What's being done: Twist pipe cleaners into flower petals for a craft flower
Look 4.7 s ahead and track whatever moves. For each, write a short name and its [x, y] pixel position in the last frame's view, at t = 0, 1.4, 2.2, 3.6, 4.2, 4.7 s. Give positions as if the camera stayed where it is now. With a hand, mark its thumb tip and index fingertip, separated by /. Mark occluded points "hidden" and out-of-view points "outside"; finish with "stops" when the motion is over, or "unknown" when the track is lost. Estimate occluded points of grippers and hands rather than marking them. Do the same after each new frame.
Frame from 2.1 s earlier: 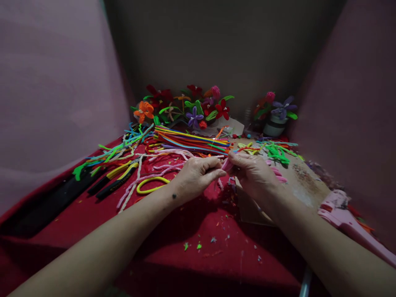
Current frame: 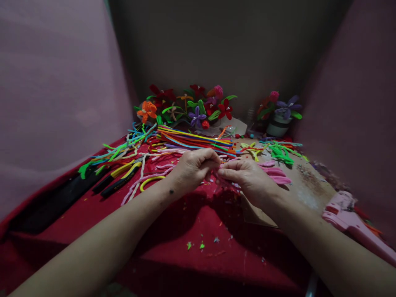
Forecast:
pink pipe cleaner petal: [218, 168] [218, 167] [215, 172] [225, 161] stops
left hand: [217, 164]/[220, 168] [223, 169]/[216, 172] [219, 171]/[214, 174] [222, 169]/[216, 174] [227, 164]/[225, 165] [226, 165]/[223, 164]
right hand: [218, 174]/[222, 183] [219, 174]/[216, 181] [213, 180]/[218, 186] [220, 163]/[222, 168] [224, 161]/[225, 162] [224, 160]/[225, 166]

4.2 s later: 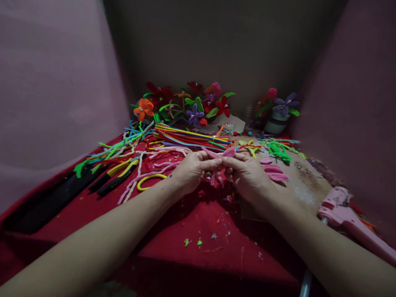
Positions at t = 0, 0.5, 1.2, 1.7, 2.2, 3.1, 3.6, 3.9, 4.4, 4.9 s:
left hand: [224, 162]/[223, 162] [223, 163]/[220, 162] [221, 164]/[223, 163] [223, 161]/[217, 165] [222, 166]/[215, 168] [222, 161]/[217, 165] [223, 161]/[220, 161] [223, 162]/[220, 163] [220, 161]/[222, 167] [221, 164]/[214, 173]
right hand: [221, 158]/[223, 160] [221, 158]/[222, 163] [221, 160]/[224, 166] [225, 153]/[223, 167] [224, 152]/[225, 169] [226, 149]/[226, 163] [219, 161]/[218, 167] [220, 162]/[221, 168] [222, 160]/[222, 164] [224, 162]/[220, 167]

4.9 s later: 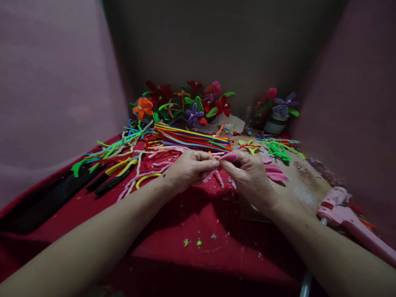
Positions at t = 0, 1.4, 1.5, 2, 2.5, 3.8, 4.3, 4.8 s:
left hand: [221, 164]/[214, 173] [217, 168]/[218, 179] [218, 168]/[218, 180] [221, 171]/[221, 177] [214, 171]/[216, 174] [223, 161]/[220, 172] [219, 163]/[213, 174] [222, 166]/[218, 178]
right hand: [223, 161]/[219, 167] [218, 165]/[220, 169] [218, 164]/[220, 170] [223, 165]/[232, 168] [224, 161]/[228, 165] [227, 152]/[222, 162] [226, 148]/[223, 158] [223, 155]/[224, 166]

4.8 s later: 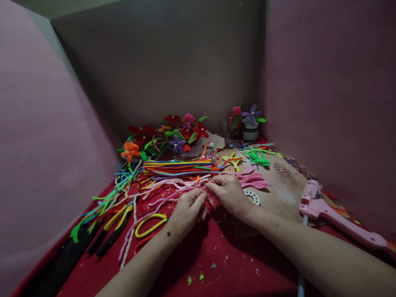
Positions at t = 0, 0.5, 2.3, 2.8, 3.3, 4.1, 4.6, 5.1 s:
left hand: [208, 194]/[208, 206] [200, 196]/[203, 199] unknown
right hand: [207, 183]/[209, 193] [211, 177]/[215, 185] [204, 183]/[212, 196] [232, 154]/[229, 153] [196, 165]/[192, 167] [179, 167]/[178, 166] [180, 177]/[178, 175] [209, 152]/[209, 148]

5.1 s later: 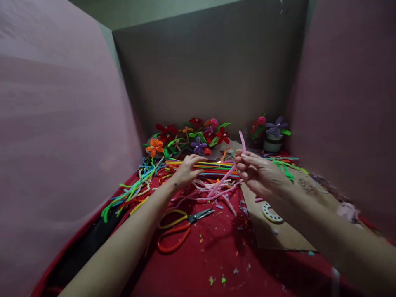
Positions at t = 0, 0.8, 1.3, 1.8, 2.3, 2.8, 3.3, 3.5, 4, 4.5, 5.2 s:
long pink pipe cleaner: [235, 165] [239, 173] [234, 168] [230, 176] [233, 180] [228, 175] [225, 172] [224, 170] [225, 170] [224, 170] [225, 173]
left hand: [204, 172]/[209, 162] [238, 170]/[234, 174] [240, 175]/[236, 175] [240, 182]/[237, 183] [244, 187]/[243, 185] [238, 181]/[236, 184] [238, 178]/[235, 179] [240, 178]/[236, 179] [243, 180]/[239, 181] [239, 179]/[237, 181] [242, 181]/[234, 188]
right hand: [241, 156]/[242, 152] [247, 167]/[248, 167] [238, 179]/[236, 184] [237, 186]/[235, 195] [234, 195]/[229, 201] [238, 186]/[234, 189] [236, 184]/[236, 188] [237, 184]/[239, 188] [238, 184]/[241, 189] [237, 186]/[237, 193] [234, 191]/[235, 204]

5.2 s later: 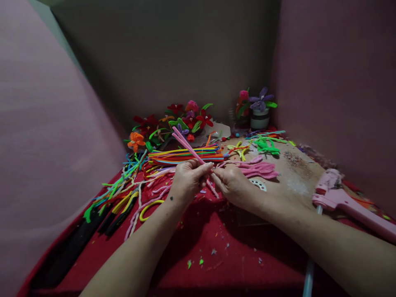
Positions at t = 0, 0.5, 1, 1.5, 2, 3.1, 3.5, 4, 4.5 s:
long pink pipe cleaner: [198, 158] [202, 160] [202, 161] [203, 162] [207, 159] [208, 168] [206, 164] [204, 162] [205, 161]
left hand: [215, 163]/[209, 172] [212, 161]/[206, 167] [211, 161]/[204, 167] [214, 162]/[207, 171] [215, 166]/[216, 168] [210, 170]/[208, 173] [212, 171]/[211, 174] [208, 164]/[205, 171] [208, 167]/[204, 175]
right hand: [210, 175]/[213, 188] [208, 174]/[211, 181] [210, 174]/[217, 183] [213, 177]/[214, 181] [215, 173]/[214, 177] [213, 174]/[215, 183] [210, 174]/[213, 182] [210, 171]/[212, 181] [213, 166]/[209, 171]

